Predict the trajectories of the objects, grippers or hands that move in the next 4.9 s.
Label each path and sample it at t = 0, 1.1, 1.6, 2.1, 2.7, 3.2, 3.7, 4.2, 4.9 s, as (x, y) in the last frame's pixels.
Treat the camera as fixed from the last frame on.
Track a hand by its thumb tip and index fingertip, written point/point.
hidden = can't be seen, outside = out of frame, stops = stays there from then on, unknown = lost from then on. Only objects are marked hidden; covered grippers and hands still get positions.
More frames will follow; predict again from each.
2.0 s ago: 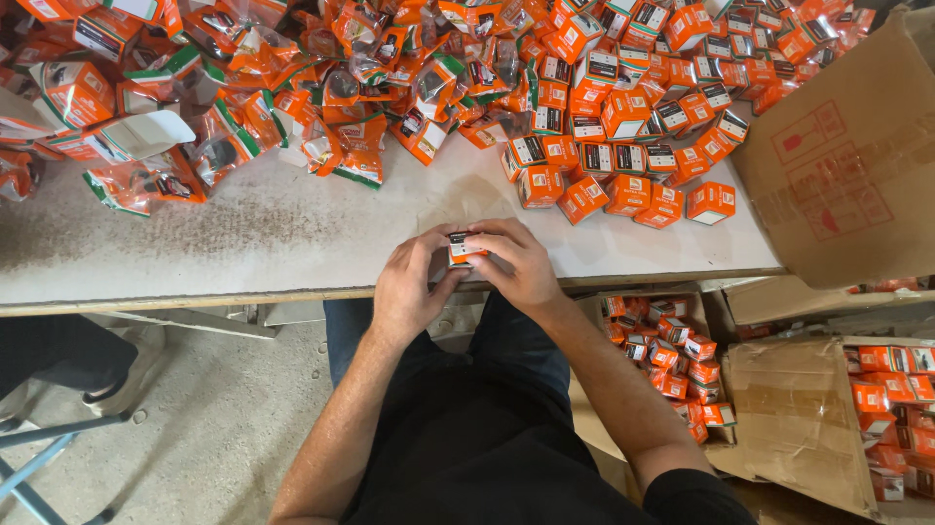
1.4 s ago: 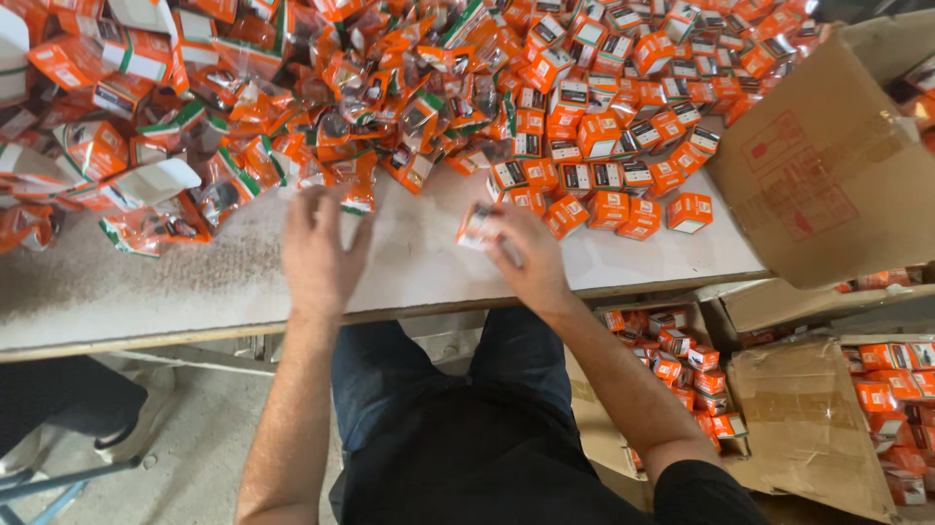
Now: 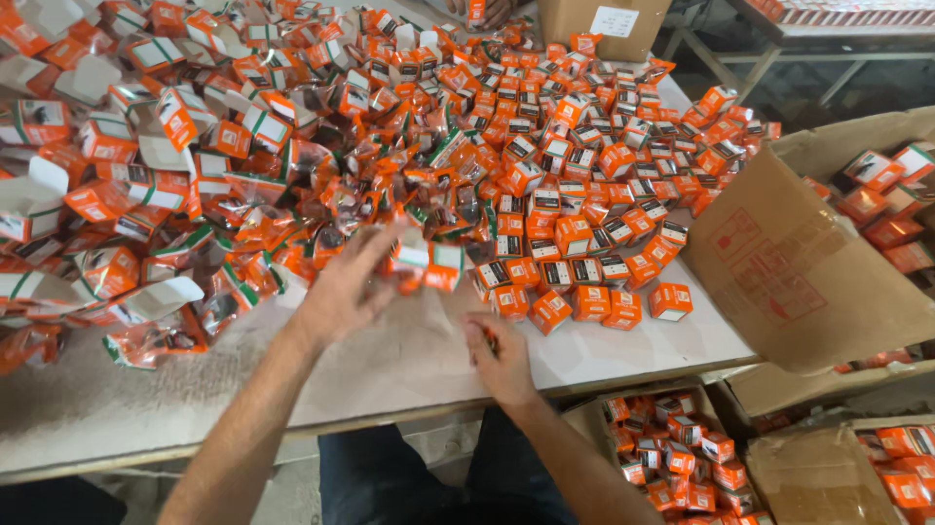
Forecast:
small orange carton: (421, 262) (418, 361) (425, 358) (421, 367) (429, 361) (433, 359) (429, 364) (445, 375) (442, 379)
orange plastic packet with part: (491, 341) (451, 365) (470, 373) (415, 384) (421, 375) (422, 374) (422, 372) hidden hidden
left hand: (394, 279)/(399, 211) (398, 396)/(398, 368) (429, 392)/(411, 346) (430, 396)/(417, 352) (434, 393)/(417, 354) (430, 395)/(420, 370) (428, 395)/(420, 373) (437, 402)/(420, 386) (431, 405)/(428, 390)
right hand: (461, 332)/(461, 315) (434, 355)/(429, 334) (463, 389)/(476, 318) (418, 393)/(419, 367) (429, 374)/(428, 361) (442, 382)/(433, 360) (438, 391)/(434, 350) (449, 387)/(446, 354) (449, 400)/(438, 381)

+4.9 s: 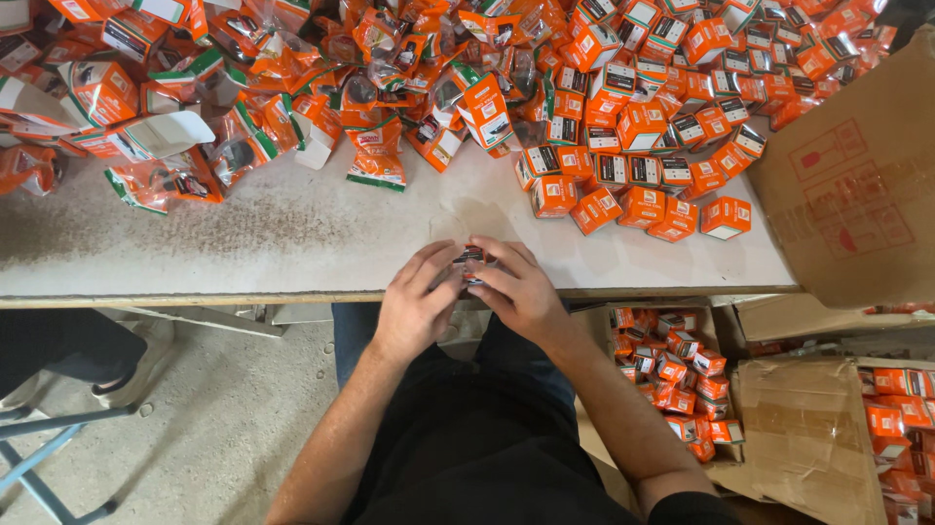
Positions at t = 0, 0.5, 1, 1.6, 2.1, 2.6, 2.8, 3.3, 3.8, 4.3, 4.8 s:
small orange carton: (469, 265) (589, 61) (593, 47) stops
small orange carton: (486, 112) (486, 112) (486, 112) (469, 200) (469, 247) (464, 232) (460, 230) (465, 238) (460, 243) (465, 241) (467, 237)
orange plastic packet with part: (375, 155) (379, 146) (458, 247) (500, 257) (511, 250) (492, 232) (494, 237) (502, 256) (464, 248) stops
left hand: (459, 289)/(460, 274) (396, 194)/(392, 156) (439, 154)/(437, 105) (483, 219)/(467, 192) (439, 274)/(447, 249) (433, 247)/(444, 229) (435, 250)/(435, 236) (459, 263)/(453, 222) (455, 277)/(458, 220) (456, 276)/(459, 226) (463, 266)/(442, 233)
right hand: (478, 287)/(471, 266) (565, 183)/(601, 143) (434, 260)/(448, 228) (494, 252)/(492, 237) (490, 245)/(492, 224) (485, 227)/(488, 209) (485, 227)/(486, 211) (502, 272)/(516, 235) (454, 268)/(462, 233) (480, 249)/(471, 228) (471, 258)/(469, 228)

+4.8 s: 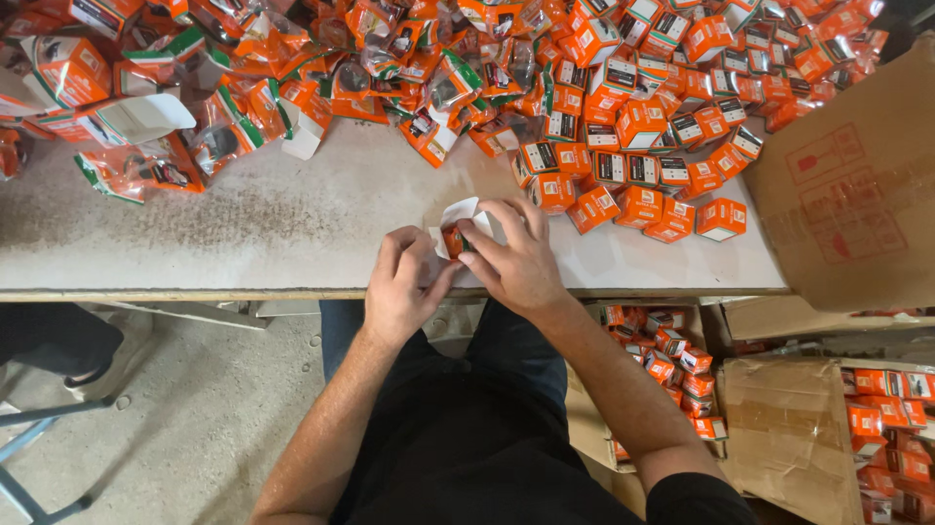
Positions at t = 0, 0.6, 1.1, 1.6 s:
small orange carton: (462, 235) (461, 237) (469, 253) (467, 252)
left hand: (457, 265)/(437, 231) (457, 271)/(453, 248) (462, 277)/(447, 249) (441, 266)/(443, 249)
right hand: (465, 256)/(464, 225) (474, 255)/(469, 235) (470, 265)/(467, 243) (480, 280)/(465, 254)

